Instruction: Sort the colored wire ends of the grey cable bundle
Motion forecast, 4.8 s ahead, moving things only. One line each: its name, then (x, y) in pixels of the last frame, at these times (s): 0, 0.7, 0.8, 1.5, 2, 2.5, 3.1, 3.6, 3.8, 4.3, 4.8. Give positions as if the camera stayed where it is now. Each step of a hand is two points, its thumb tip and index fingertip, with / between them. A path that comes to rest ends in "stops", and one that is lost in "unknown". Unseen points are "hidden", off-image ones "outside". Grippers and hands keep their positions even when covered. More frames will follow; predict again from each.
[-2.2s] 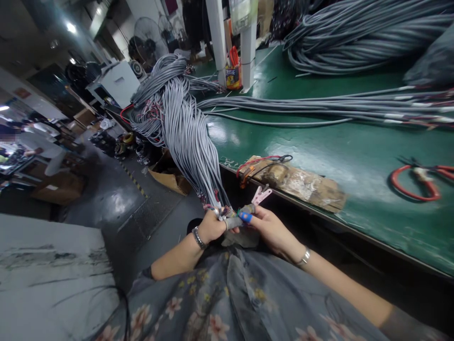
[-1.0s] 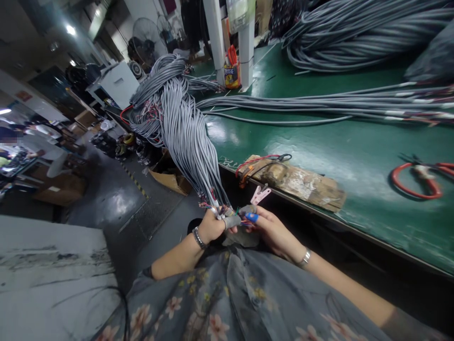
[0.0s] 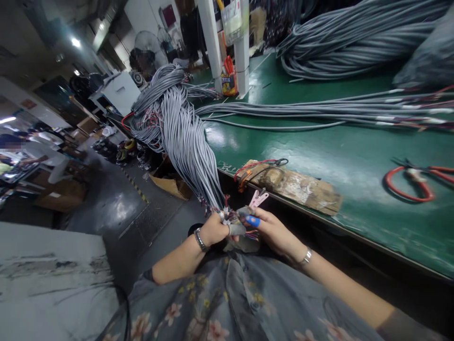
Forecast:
left hand: (247, 231)/(237, 235) (259, 215)/(247, 222) (261, 217)/(247, 223) (259, 217)/(246, 225) (258, 214)/(247, 223) (258, 214)/(245, 223) (259, 218)/(246, 227) (256, 211)/(246, 223) stops
right hand: (246, 219)/(241, 218) (262, 190)/(243, 196) (261, 190)/(245, 195) (263, 193)/(251, 199) (270, 193)/(257, 203) (270, 193)/(253, 202) (270, 189)/(252, 195) (270, 193)/(255, 200) (269, 191)/(251, 198) (267, 190)/(253, 196) (264, 191)/(252, 198)

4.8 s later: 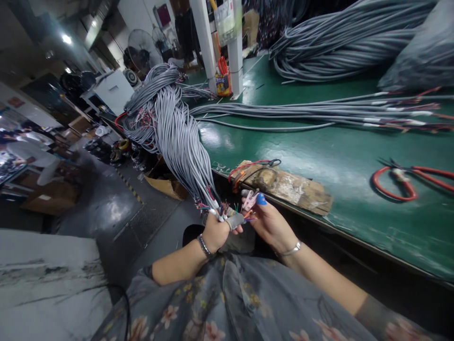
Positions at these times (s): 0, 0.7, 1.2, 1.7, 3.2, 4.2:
left hand: (247, 213)/(238, 225) (242, 236)/(239, 239) (248, 226)/(240, 231) (242, 220)/(234, 228) (242, 219)/(234, 226) (251, 221)/(239, 229)
right hand: (257, 192)/(245, 199) (238, 223)/(241, 227) (246, 221)/(245, 222) (239, 217)/(241, 221) (257, 197)/(245, 206) (260, 191)/(245, 197)

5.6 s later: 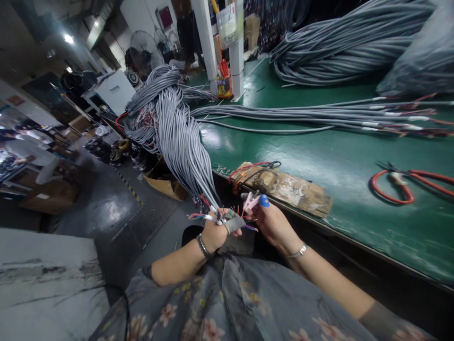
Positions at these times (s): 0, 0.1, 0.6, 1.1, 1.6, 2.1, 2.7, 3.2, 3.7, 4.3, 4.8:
left hand: (247, 217)/(239, 227) (247, 216)/(239, 226) (249, 216)/(239, 226) (243, 214)/(237, 220) (248, 213)/(241, 220) (245, 219)/(238, 225) (245, 228)/(242, 234) (244, 226)/(237, 230) (242, 224)/(235, 229) (239, 220)/(232, 226) (241, 220)/(233, 227)
right hand: (259, 195)/(246, 201) (260, 195)/(246, 200) (262, 192)/(245, 199) (257, 194)/(247, 203) (259, 192)/(246, 197) (257, 205)/(245, 212) (255, 218)/(249, 219) (242, 216)/(246, 220) (239, 222)/(239, 224) (236, 217)/(237, 221) (234, 215)/(234, 217)

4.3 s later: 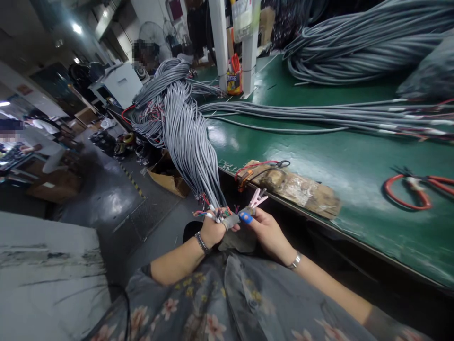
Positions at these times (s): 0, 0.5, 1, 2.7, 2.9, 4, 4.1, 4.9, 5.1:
left hand: (244, 217)/(236, 222) (246, 216)/(237, 223) (244, 212)/(236, 219) (257, 210)/(247, 218) (256, 210)/(246, 218) (257, 212)/(245, 220) (257, 212)/(245, 221) (251, 211)/(244, 220) (253, 210)/(245, 220)
right hand: (241, 214)/(242, 218) (239, 211)/(238, 214) (241, 212)/(244, 217) (268, 192)/(242, 200) (267, 191)/(250, 195) (265, 191)/(253, 195) (267, 191)/(254, 195) (269, 195)/(252, 199) (267, 192)/(250, 194)

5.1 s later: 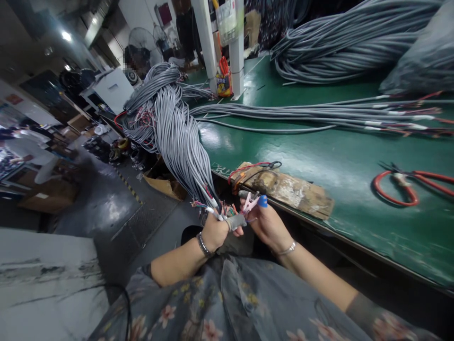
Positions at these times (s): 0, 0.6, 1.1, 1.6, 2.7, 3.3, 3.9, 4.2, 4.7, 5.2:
left hand: (247, 215)/(239, 225) (241, 219)/(237, 228) (246, 216)/(239, 225) (244, 220)/(236, 228) (245, 228)/(238, 235) (243, 221)/(237, 228) (236, 216)/(234, 226) (244, 216)/(239, 226) (251, 217)/(243, 228) (238, 214)/(236, 222)
right hand: (260, 195)/(243, 198) (260, 196)/(247, 199) (256, 198)/(246, 199) (259, 209)/(242, 214) (239, 222)/(241, 225) (247, 220)/(243, 222) (253, 209)/(248, 217) (254, 200)/(248, 210) (259, 192)/(244, 198) (256, 196)/(243, 198)

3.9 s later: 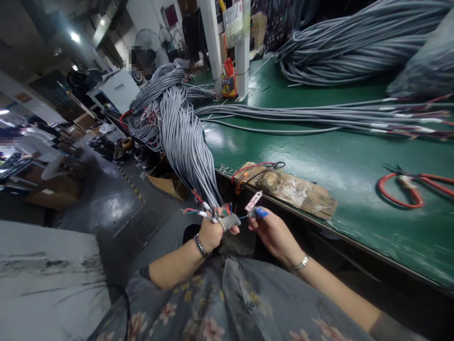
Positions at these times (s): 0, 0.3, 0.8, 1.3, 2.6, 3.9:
left hand: (239, 214)/(236, 224) (247, 214)/(241, 224) (254, 215)/(245, 226) (241, 212)/(238, 220) (239, 222)/(233, 229) (244, 220)/(239, 226)
right hand: (255, 207)/(251, 215) (257, 198)/(250, 209) (262, 191)/(247, 197) (259, 194)/(246, 197) (249, 221)/(245, 221) (266, 197)/(254, 204)

